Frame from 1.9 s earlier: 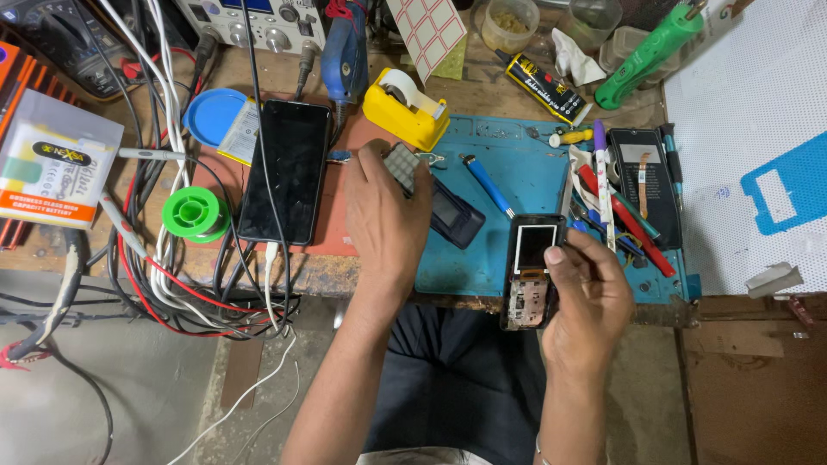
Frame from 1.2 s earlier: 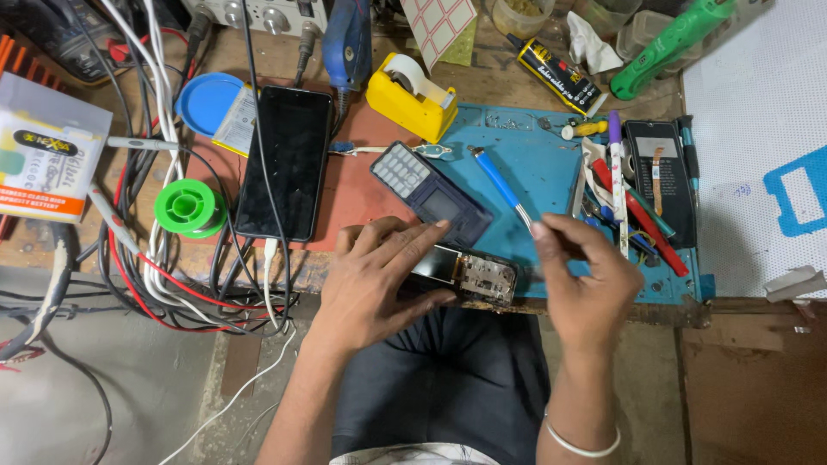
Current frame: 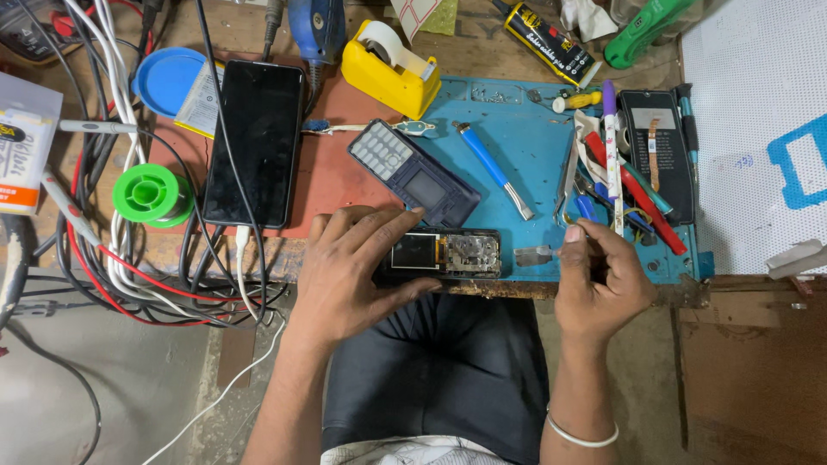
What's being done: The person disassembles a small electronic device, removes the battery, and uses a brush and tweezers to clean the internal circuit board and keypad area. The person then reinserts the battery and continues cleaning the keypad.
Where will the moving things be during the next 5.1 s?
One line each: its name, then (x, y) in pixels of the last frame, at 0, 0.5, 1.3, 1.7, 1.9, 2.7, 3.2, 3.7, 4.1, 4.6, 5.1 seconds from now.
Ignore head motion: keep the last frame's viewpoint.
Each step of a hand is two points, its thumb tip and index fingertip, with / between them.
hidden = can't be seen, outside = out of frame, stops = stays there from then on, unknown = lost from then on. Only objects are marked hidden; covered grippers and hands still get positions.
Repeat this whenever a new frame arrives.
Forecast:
black feature phone body: (441, 253) (437, 250) (439, 246) (438, 246) (437, 244) (434, 251) (435, 245) (427, 242) (428, 241) (435, 243) (436, 244)
silver keypad dome sheet: (472, 253) (469, 249) (470, 248) (469, 247) (469, 246) (466, 253) (470, 248) (461, 234) (474, 235) (489, 237) (501, 207)
blue-handled brush tool: (496, 172) (496, 172) (496, 172) (496, 172) (496, 172) (487, 158) (539, 219) (504, 243) (499, 244) (570, 253) (552, 228)
left hand: (432, 289)/(415, 207) (436, 285)/(422, 207) (433, 284)/(415, 200) (431, 282)/(416, 203) (430, 282)/(415, 203) (427, 288)/(409, 201) (428, 281)/(403, 211) (426, 279)/(385, 241) (424, 280)/(388, 235) (429, 276)/(385, 240) (428, 281)/(384, 245)
right hand: (573, 232)/(584, 226) (570, 233)/(580, 225) (573, 231)/(581, 224) (572, 229)/(580, 221) (574, 228)/(582, 222) (513, 180)/(525, 154) (530, 219)/(544, 203) (463, 246)/(465, 238) (464, 240)/(469, 232) (546, 232)/(557, 227) (505, 214)/(541, 197)

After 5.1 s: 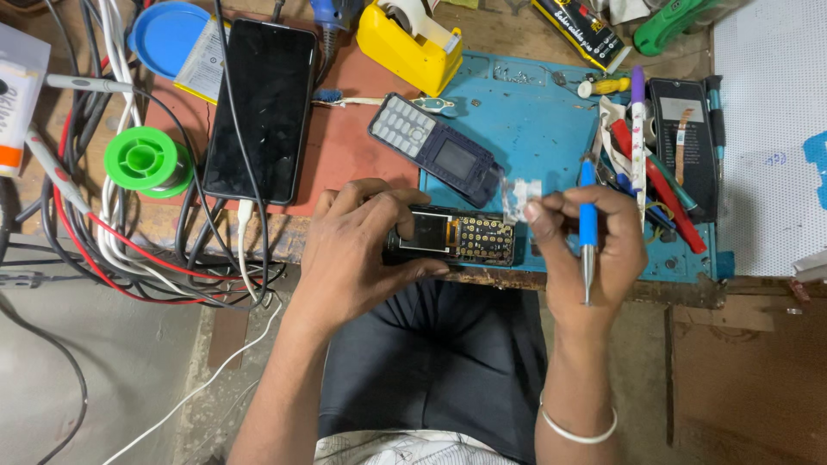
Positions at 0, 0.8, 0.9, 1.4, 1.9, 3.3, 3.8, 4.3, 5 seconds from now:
black feature phone body: (452, 235) (450, 228) (447, 226) (448, 224) (454, 229) (442, 219) stops
silver keypad dome sheet: (519, 198) (442, 139) stops
blue-handled brush tool: (588, 230) (539, 259) (543, 241) (536, 236) (535, 238) (521, 233) (525, 229) (522, 232) (526, 241)
left hand: (441, 274)/(397, 234) (414, 266)/(389, 172) (405, 269)/(387, 178) (411, 259)/(397, 188) (413, 266)/(399, 191) (427, 252)/(357, 166) (424, 249)/(357, 171) (425, 250)/(360, 174) (423, 253)/(363, 180)
right hand: (528, 207)/(569, 192) (497, 247)/(510, 220) (490, 247)/(501, 223) (479, 237)/(488, 228) (480, 237)/(493, 224) (472, 227)/(483, 216) (472, 230)/(480, 219) (469, 228)/(475, 220) (474, 240)/(482, 229)

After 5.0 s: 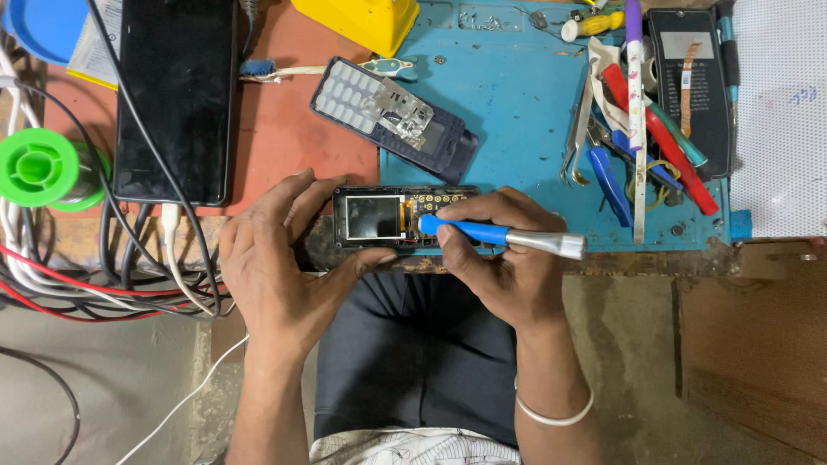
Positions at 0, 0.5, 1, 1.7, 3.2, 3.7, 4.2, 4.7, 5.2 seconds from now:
black feature phone body: (403, 217) (401, 219) (403, 219) (403, 221) (402, 229) (401, 235) (394, 249) (336, 278) (368, 276)
blue-handled brush tool: (500, 235) (503, 223) (507, 223) (517, 231) (515, 192) stops
black phone battery: hidden hidden hidden hidden hidden (697, 9) (594, 185) (487, 288) (462, 285)
white marker with purple cap: (636, 74) (636, 74) (636, 74) (636, 74) (636, 74) (620, 60) stops
left hand: (388, 255)/(300, 184) (389, 255)/(303, 184) (390, 256)/(306, 188) (389, 255)/(311, 190) (384, 264)/(321, 194) (379, 268)/(311, 190) (371, 292)/(310, 207) (293, 233)/(253, 170) (367, 232)/(339, 194)
right hand: (442, 237)/(452, 221) (450, 218)/(456, 203) (453, 214)/(459, 207) (465, 218)/(474, 213) (646, 54)/(664, 15) (652, 26)/outside (605, 191)/(607, 151) (508, 310)/(514, 275) (481, 318)/(491, 271)

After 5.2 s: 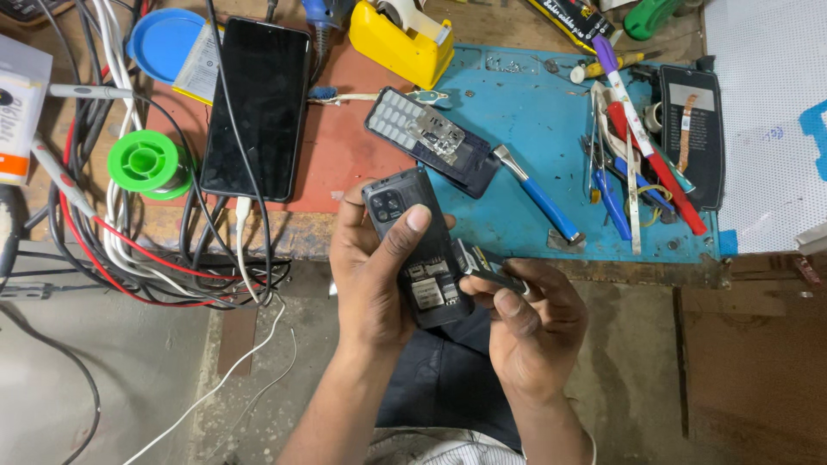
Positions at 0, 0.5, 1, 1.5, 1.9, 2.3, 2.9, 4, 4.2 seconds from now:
black feature phone body: (417, 248) (417, 248) (448, 259) (432, 251) (456, 248) (468, 233) (482, 191) (497, 185) (482, 174)
black phone battery: (491, 267) (503, 271) (448, 294) (429, 285) hidden hidden hidden hidden hidden
white charging cable: (236, 366) (236, 366) (236, 366) (236, 366) (236, 366) (236, 366) (236, 366) (265, 337) (284, 291)
left hand: (423, 208)/(398, 182) (360, 212)/(430, 191) (414, 212)/(466, 216) (388, 208)/(428, 208) (436, 247)/(436, 193) (466, 261)/(468, 247) (479, 212)/(483, 199) (498, 201)/(497, 198) (483, 190)/(481, 197)
right hand: (508, 295)/(516, 257) (510, 284)/(539, 258) (462, 298)/(466, 260) (394, 344)/(428, 256) (465, 314)/(478, 261) (526, 293)/(514, 263) (315, 293)/(319, 282) (329, 305)/(318, 291) (376, 326)/(358, 307)

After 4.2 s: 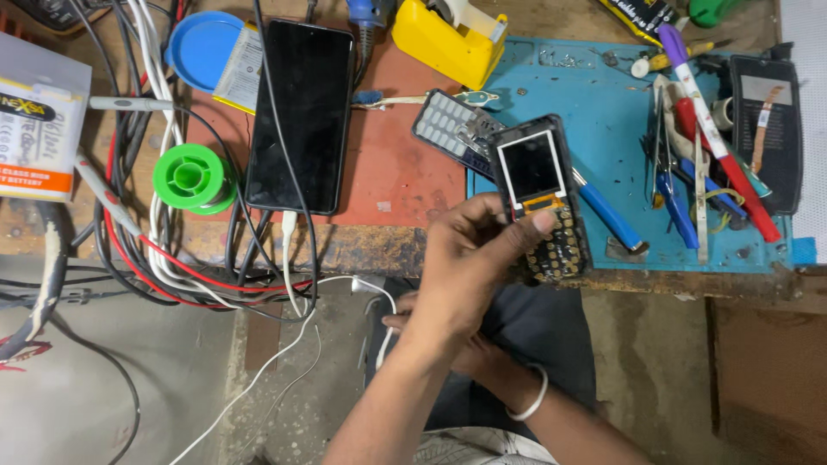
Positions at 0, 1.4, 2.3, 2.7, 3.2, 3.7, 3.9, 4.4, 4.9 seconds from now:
black feature phone body: (539, 200) (487, 185) (499, 187) (503, 190) (511, 204) (516, 212) (519, 212) (527, 212) (533, 210)
white charging cable: (317, 304) (599, 380) (623, 364) (574, 360) (637, 382) (597, 374) (615, 367) (600, 336) (579, 348)
left hand: (542, 218)/(536, 223) (489, 200)/(487, 193) (508, 212)/(499, 200) (509, 214)/(503, 201) (516, 228)/(509, 214) (520, 231)/(518, 224) (520, 234)/(521, 222) (530, 239)/(528, 216) (531, 243)/(533, 220)
right hand: (408, 341)/(390, 321) (519, 299)/(534, 277) (522, 291)/(543, 272) (520, 295)/(539, 277) (542, 297)/(559, 271) (555, 286)/(567, 246) (544, 268)/(554, 228) (541, 263)/(537, 243) (547, 259)/(542, 237)

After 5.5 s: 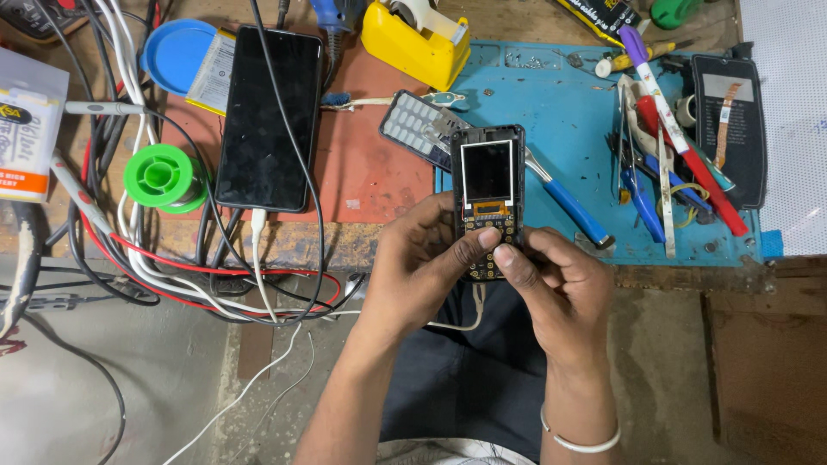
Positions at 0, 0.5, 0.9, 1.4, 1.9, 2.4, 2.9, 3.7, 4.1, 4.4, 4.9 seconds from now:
black feature phone body: (488, 204) (490, 206) (491, 205) (491, 206) (492, 206) (490, 208) (478, 214) (439, 267) (439, 266) (430, 257) (440, 259)
white charging cable: (450, 327) (451, 328) (450, 327) (450, 329) (450, 328) (453, 325) (347, 312) (324, 331) (322, 325) stops
left hand: (488, 235)/(491, 212) (488, 236)/(489, 220) (489, 235)/(492, 215) (489, 235)/(494, 209) (490, 238)/(495, 213) (489, 239)/(488, 216) (500, 254)/(430, 152) (433, 262)/(463, 214) (436, 266)/(462, 207) (425, 258)/(461, 225) (437, 261)/(462, 202)
right hand: (504, 253)/(505, 236) (505, 253)/(505, 235) (504, 254)/(504, 234) (504, 254)/(504, 235) (504, 253)/(505, 236) (504, 254)/(503, 235) (490, 263)/(499, 244) (416, 354)/(468, 265) (415, 349)/(467, 263) (411, 344)/(455, 308) (418, 334)/(461, 255)

